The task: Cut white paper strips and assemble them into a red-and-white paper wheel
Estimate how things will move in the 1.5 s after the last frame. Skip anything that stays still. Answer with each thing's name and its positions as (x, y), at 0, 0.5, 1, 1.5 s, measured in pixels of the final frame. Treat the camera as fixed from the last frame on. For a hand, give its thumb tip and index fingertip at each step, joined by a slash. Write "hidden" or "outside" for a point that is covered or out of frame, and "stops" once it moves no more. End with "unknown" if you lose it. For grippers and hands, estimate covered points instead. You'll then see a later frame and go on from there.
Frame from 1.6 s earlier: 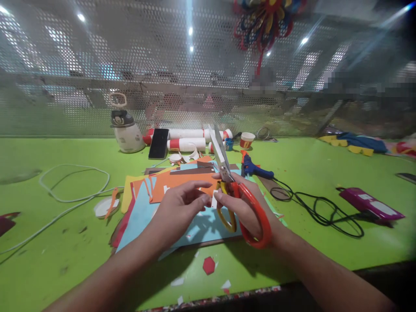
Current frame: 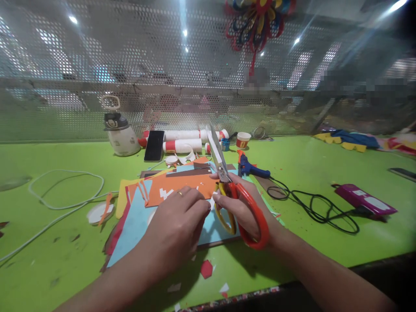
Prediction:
large scissors with red and yellow handles: (228, 185) (228, 185) (232, 184) (217, 192)
small white paper strip: (212, 203) (211, 203) (212, 199) (202, 206)
left hand: (204, 212)/(210, 213) (201, 209)/(205, 215) (196, 201)/(197, 210) (207, 211)/(204, 218)
right hand: (216, 194)/(213, 179) (216, 196)/(212, 180) (218, 192)/(215, 175) (209, 208)/(198, 191)

